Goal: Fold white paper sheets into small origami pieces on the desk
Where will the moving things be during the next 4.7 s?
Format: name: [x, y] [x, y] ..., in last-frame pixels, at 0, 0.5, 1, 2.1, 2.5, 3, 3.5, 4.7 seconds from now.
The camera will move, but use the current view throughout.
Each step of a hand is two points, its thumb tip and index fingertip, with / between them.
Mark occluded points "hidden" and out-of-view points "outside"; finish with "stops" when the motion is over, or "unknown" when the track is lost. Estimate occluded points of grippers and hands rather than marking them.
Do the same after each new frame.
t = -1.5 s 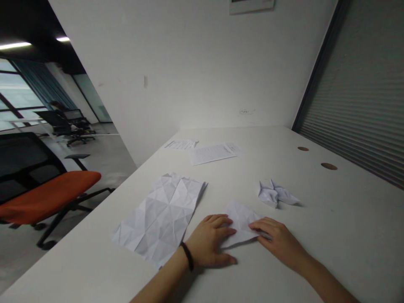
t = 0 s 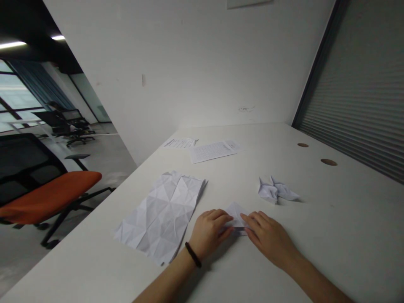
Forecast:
white paper folded into an origami boat: [237, 219] [242, 225] [247, 237] [239, 230] [240, 227] [240, 224] [231, 219] [239, 225]
left hand: [232, 228]/[234, 222] [225, 217]/[206, 190] [227, 230]/[244, 215] [246, 248]/[235, 224] [241, 238]/[241, 222] [252, 263]/[242, 221] [231, 222]/[238, 218] [240, 245]/[237, 225]
right hand: [247, 229]/[240, 216] [257, 218]/[245, 211] [260, 226]/[244, 216] [240, 248]/[235, 236] [246, 234]/[243, 234] [251, 233]/[242, 212] [240, 244]/[230, 221] [248, 240]/[249, 241]

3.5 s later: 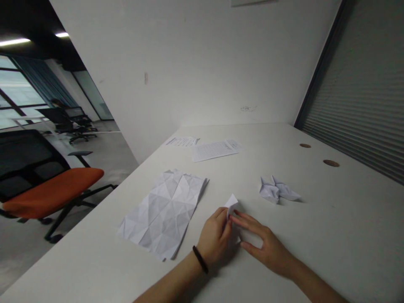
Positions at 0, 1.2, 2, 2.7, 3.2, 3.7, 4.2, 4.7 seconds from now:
white paper folded into an origami boat: [233, 217] [241, 224] [243, 231] [246, 234] [248, 238] [251, 251] [244, 237] [230, 199]
left hand: [233, 220]/[239, 217] [241, 243]/[238, 223] [252, 267]/[246, 220] [237, 229]/[237, 231] [229, 225]/[237, 216] [232, 232]/[234, 205] [228, 218]/[231, 207] [223, 213]/[208, 194]
right hand: [241, 242]/[232, 219] [250, 238]/[250, 240] [251, 257]/[238, 228] [253, 226]/[245, 224] [252, 222]/[246, 218] [251, 233]/[238, 226] [253, 214]/[259, 196] [257, 215]/[251, 205]

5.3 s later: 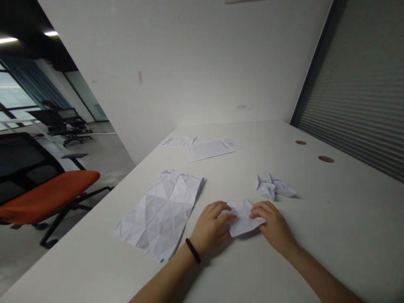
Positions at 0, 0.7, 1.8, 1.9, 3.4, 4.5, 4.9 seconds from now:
white paper folded into an origami boat: [243, 218] [240, 223] [245, 223] [242, 224] [236, 229] [242, 235] [242, 236]
left hand: [232, 230]/[239, 218] [234, 226]/[235, 222] [232, 226]/[245, 219] [233, 225]/[244, 221] [230, 233]/[230, 237] [235, 234]/[238, 223] [230, 236]/[238, 214]
right hand: [264, 223]/[251, 219] [247, 221]/[245, 225] [255, 223]/[241, 213] [253, 225]/[239, 217] [244, 230]/[244, 236] [245, 231]/[235, 221] [246, 229]/[237, 219]

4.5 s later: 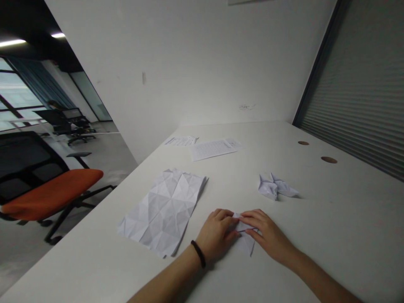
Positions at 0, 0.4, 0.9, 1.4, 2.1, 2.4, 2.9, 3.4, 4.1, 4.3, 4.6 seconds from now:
white paper folded into an origami boat: [244, 232] [244, 234] [246, 222] [244, 226] [240, 222] [238, 223] [241, 224] [239, 222] [240, 228] [241, 227] [242, 223]
left hand: [237, 232]/[240, 221] [232, 234]/[240, 212] [236, 222]/[237, 222] [235, 235]/[243, 223] [235, 231]/[241, 222] [235, 226]/[240, 217] [236, 229]/[245, 225] [236, 225]/[238, 224] [231, 226]/[238, 216] [238, 225]/[239, 214] [243, 220]/[242, 217]
right hand: [247, 229]/[237, 219] [248, 227]/[239, 217] [244, 225]/[246, 221] [249, 225]/[241, 229] [246, 225]/[237, 222] [246, 225]/[237, 220] [249, 225]/[239, 225] [244, 223]/[244, 228] [242, 225]/[238, 217] [241, 225]/[239, 216] [241, 224]/[243, 213]

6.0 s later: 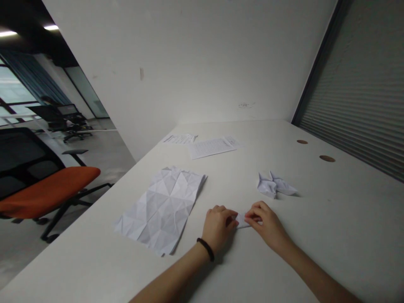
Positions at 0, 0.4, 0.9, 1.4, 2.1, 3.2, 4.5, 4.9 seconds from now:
white paper folded into an origami boat: [242, 221] [243, 219] [242, 221] [242, 218] [239, 209] [265, 194] stops
left hand: [236, 222]/[238, 215] [238, 224]/[239, 216] [239, 226]/[239, 213] [240, 221]/[241, 216] [223, 207]/[223, 209] [221, 208]/[225, 204] [195, 209]/[184, 195] [197, 208]/[186, 195]
right hand: [245, 216]/[244, 217] [246, 218]/[240, 212] [242, 225]/[242, 216] [244, 222]/[242, 220] [257, 208]/[256, 211] [278, 200]/[276, 198] [256, 222]/[249, 221] [258, 223]/[250, 219]

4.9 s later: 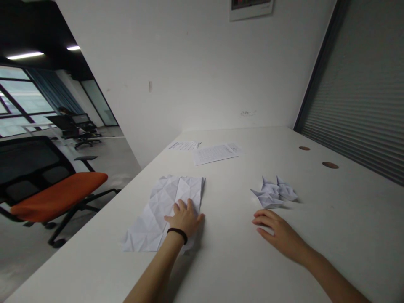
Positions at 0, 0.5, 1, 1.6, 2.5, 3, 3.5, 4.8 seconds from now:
creased white paper sheet: [165, 212] [166, 212] [170, 211] [175, 218] [232, 230] [234, 231] [235, 230] [232, 203]
left hand: [200, 213]/[190, 200] [202, 223]/[193, 204] [184, 240]/[195, 234] [167, 209]/[169, 210] outside/[288, 261] [222, 216]/[219, 200] [193, 219]/[213, 203] [204, 209]/[203, 193]
right hand: [260, 228]/[252, 224] [259, 228]/[252, 225] [259, 228]/[252, 226] [260, 229]/[252, 226] [258, 228]/[249, 214] [259, 231]/[252, 214] [261, 220]/[254, 208] [260, 216]/[259, 196]

